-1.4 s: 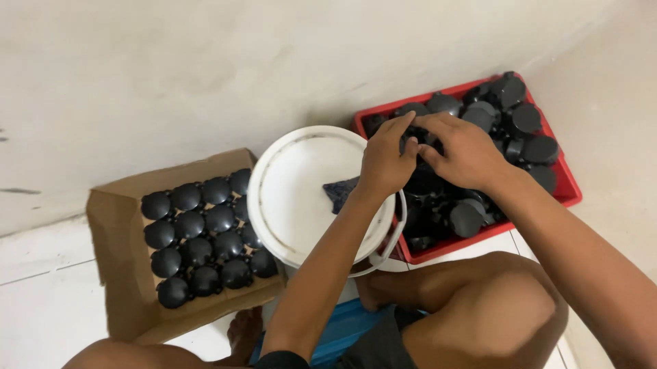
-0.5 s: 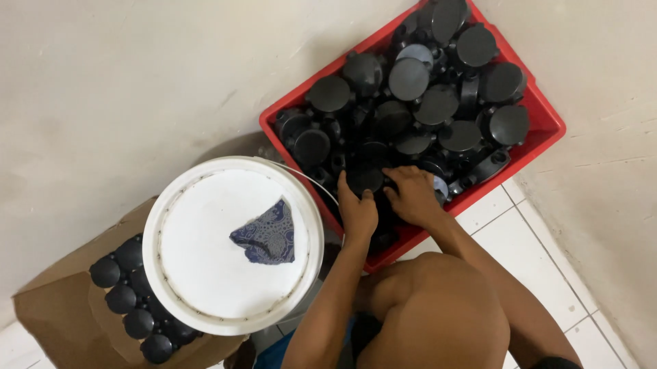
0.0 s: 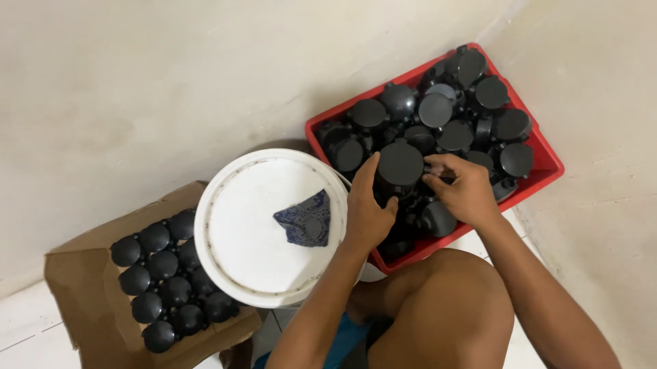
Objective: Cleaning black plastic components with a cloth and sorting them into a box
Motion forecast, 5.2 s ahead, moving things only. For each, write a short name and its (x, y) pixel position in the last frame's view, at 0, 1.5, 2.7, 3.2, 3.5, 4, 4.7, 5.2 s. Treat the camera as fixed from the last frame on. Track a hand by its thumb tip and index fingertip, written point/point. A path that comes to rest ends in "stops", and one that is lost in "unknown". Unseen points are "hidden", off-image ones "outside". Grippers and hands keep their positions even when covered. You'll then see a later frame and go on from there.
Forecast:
round black plastic component: (399, 166) (237, 243) (242, 247) (240, 246) (245, 243) stops
dark blue patterned cloth: (306, 220) (306, 213) (267, 219) (271, 212) (277, 227) (274, 219) (279, 219) (281, 199)
left hand: (392, 196)/(376, 151) (226, 244)/(216, 225) (258, 265)/(225, 211) (256, 264)/(222, 211) (252, 263)/(225, 212) (255, 259)/(221, 210) (264, 263)/(224, 211) (267, 260)/(227, 209)
right hand: (427, 176)/(424, 158) (285, 252)/(289, 227) (250, 268)/(240, 232) (252, 259)/(246, 224) (258, 298)/(247, 262) (246, 292)/(239, 255) (261, 258)/(260, 224) (256, 229)/(257, 208)

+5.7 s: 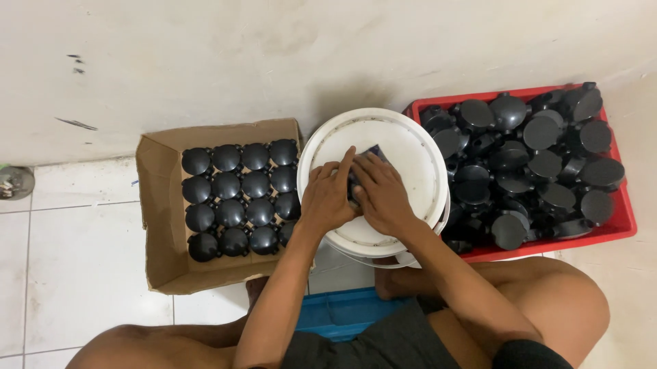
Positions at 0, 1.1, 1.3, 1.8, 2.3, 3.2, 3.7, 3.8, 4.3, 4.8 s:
round black plastic component: (355, 184) (365, 185) (367, 185) (362, 186) (365, 181) (366, 176) (367, 169) stops
dark blue patterned cloth: (372, 161) (393, 186) (396, 188) (377, 170) (385, 184) (386, 192) (411, 171) (402, 173) (390, 173) (400, 178)
left hand: (358, 192)/(352, 147) (361, 211)/(359, 155) (366, 209)/(363, 163) (368, 205)/(364, 161) (369, 202)/(363, 159) (373, 197)/(353, 154) (376, 187)/(350, 155) stops
right hand: (356, 185)/(351, 164) (389, 183)/(382, 162) (390, 180)/(387, 168) (382, 179)/(387, 151) (377, 205)/(397, 182) (386, 197)/(387, 187) (425, 173)/(418, 170) (418, 167)/(412, 158) (389, 177)/(388, 163) (397, 179)/(401, 170)

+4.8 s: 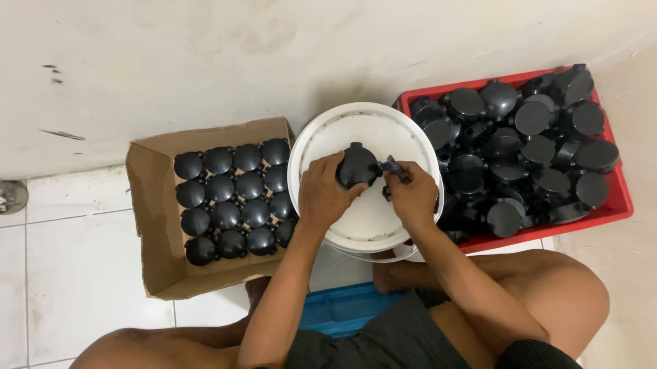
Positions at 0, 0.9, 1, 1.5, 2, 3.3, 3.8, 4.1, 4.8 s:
dark blue patterned cloth: (392, 173) (377, 176) (381, 182) (394, 182) (403, 177) (384, 189) (395, 175) (404, 157) (381, 150)
left hand: (367, 186)/(343, 155) (374, 184)/(340, 162) (376, 185)/(340, 163) (381, 195)/(351, 149) (375, 184)/(351, 146) (352, 179)/(354, 153) (347, 180)/(352, 153) (349, 178)/(347, 152) (355, 179)/(347, 162)
right hand: (389, 174)/(393, 165) (367, 193)/(382, 177) (361, 201)/(377, 183) (409, 161)/(401, 174) (404, 181)/(413, 174) (373, 185)/(375, 197) (381, 176)/(390, 183) (383, 184)/(391, 185) (367, 184)/(373, 167)

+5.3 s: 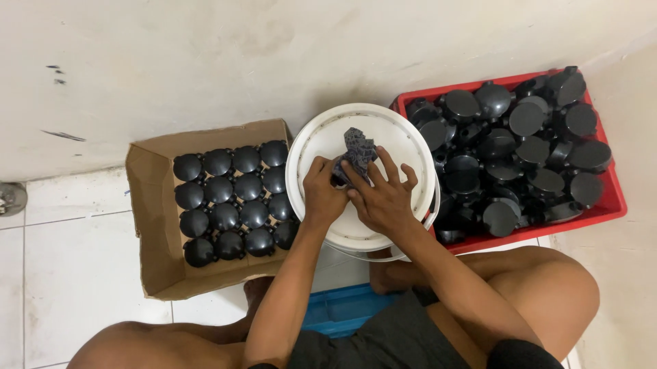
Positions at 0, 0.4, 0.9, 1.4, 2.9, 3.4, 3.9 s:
round black plastic component: (343, 171) (352, 166) (356, 162) (354, 160) (350, 168) (349, 167) (343, 169)
dark blue patterned cloth: (358, 152) (381, 140) (401, 151) (403, 158) (361, 161) (359, 160) (356, 153)
left hand: (349, 174)/(345, 169) (352, 172)/(345, 153) (357, 165)/(337, 140) (368, 181)/(338, 138) (361, 186)/(327, 135) (356, 184)/(326, 136) (345, 186)/(324, 136)
right hand: (348, 192)/(340, 164) (370, 165)/(375, 144) (429, 138)/(427, 145) (406, 147)/(409, 141) (353, 206)/(351, 173) (350, 206)/(345, 176) (342, 195)/(339, 165)

